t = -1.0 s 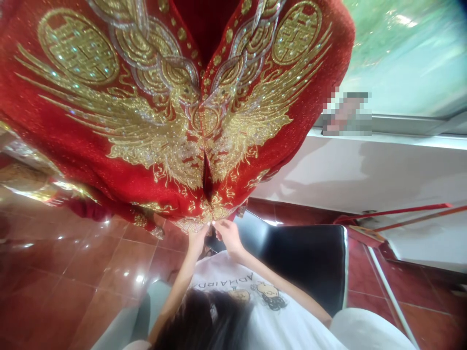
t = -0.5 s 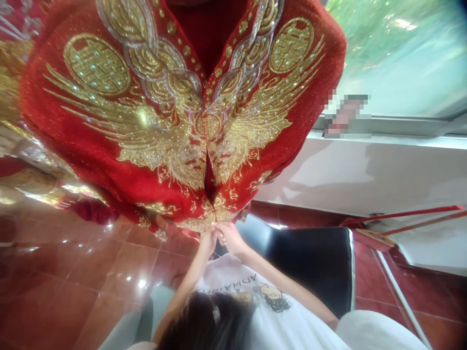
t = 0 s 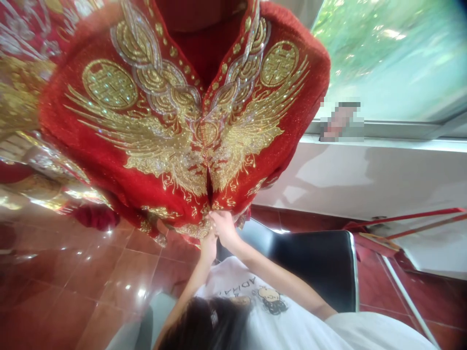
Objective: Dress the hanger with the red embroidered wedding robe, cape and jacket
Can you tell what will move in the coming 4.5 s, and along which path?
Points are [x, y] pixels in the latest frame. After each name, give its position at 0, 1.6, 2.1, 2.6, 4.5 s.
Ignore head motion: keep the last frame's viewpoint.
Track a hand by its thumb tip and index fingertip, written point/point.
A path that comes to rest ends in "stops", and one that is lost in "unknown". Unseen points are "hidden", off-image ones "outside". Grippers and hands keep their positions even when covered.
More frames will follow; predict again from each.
red jacket with gold phoenix embroidery: [203, 138] [195, 153] [203, 151] [202, 151] [219, 151]
left hand: [216, 231]/[214, 231] [222, 249]/[209, 246] [75, 84]/[95, 101] unknown
right hand: [208, 213]/[208, 218] [280, 65]/[269, 62] [305, 30]/[298, 70] [285, 46]/[266, 48] [258, 215]/[255, 213]

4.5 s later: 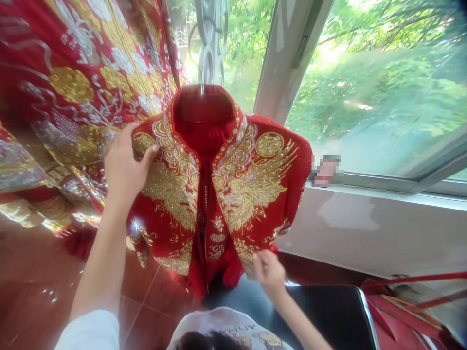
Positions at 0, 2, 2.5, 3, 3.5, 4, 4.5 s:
red jacket with gold phoenix embroidery: [223, 190] hidden hidden [319, 337] stops
red pleated cape with drawstring: [212, 238] [216, 200] [211, 195] [207, 204] [209, 204] [211, 209] [209, 198]
left hand: [160, 146]/[134, 122] [201, 191]/[196, 186] [192, 204]/[194, 200] [191, 176]/[190, 175] [195, 247]/[197, 258] [210, 200]/[218, 197] [212, 234]/[206, 231]

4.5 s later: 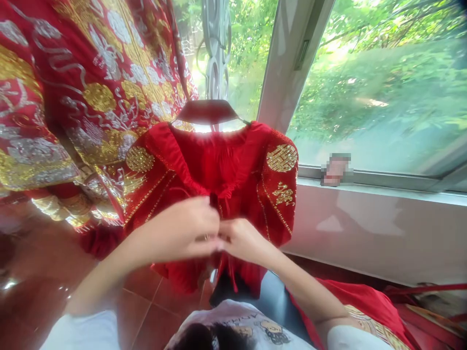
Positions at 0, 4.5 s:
left hand: [219, 223]/[213, 220] [261, 116]/[254, 112]

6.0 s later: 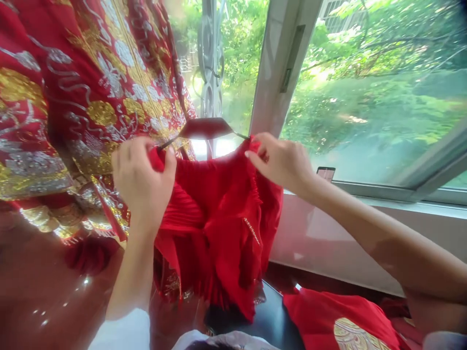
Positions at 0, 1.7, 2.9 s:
red pleated cape with drawstring: [215, 219] [221, 214] [224, 203]
left hand: [179, 149]/[170, 144] [173, 138]/[170, 152] [240, 117]/[233, 129]
right hand: [246, 154]/[250, 150] [260, 145]/[258, 154] [266, 99]/[268, 117]

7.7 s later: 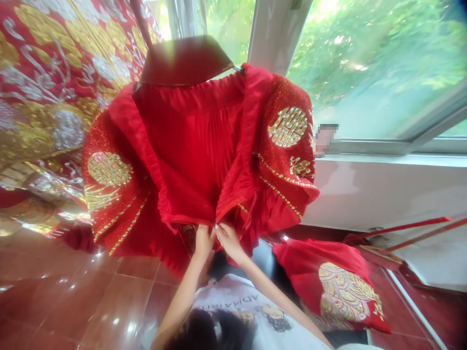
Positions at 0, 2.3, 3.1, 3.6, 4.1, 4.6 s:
red pleated cape with drawstring: [208, 175] [212, 174] [210, 182] [208, 193] stops
right hand: [215, 225]/[218, 235] [204, 214]/[206, 223] [227, 197]/[226, 213] [299, 86]/[270, 101] [262, 93]/[267, 96] unknown

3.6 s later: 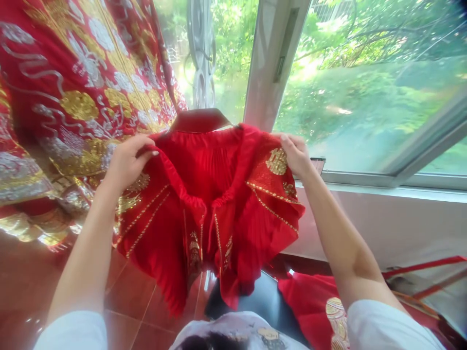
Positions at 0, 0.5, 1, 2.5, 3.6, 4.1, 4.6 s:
red pleated cape with drawstring: [212, 209] [210, 210] [212, 212] [213, 207] [214, 200] [214, 200] [217, 202]
left hand: [154, 152]/[156, 147] [150, 138]/[152, 141] [149, 139]/[148, 137] [196, 230]/[197, 222] [198, 220]/[200, 218] [225, 232]/[223, 237] [196, 191]/[197, 197]
right hand: [277, 136]/[261, 142] [253, 138]/[257, 140] unknown

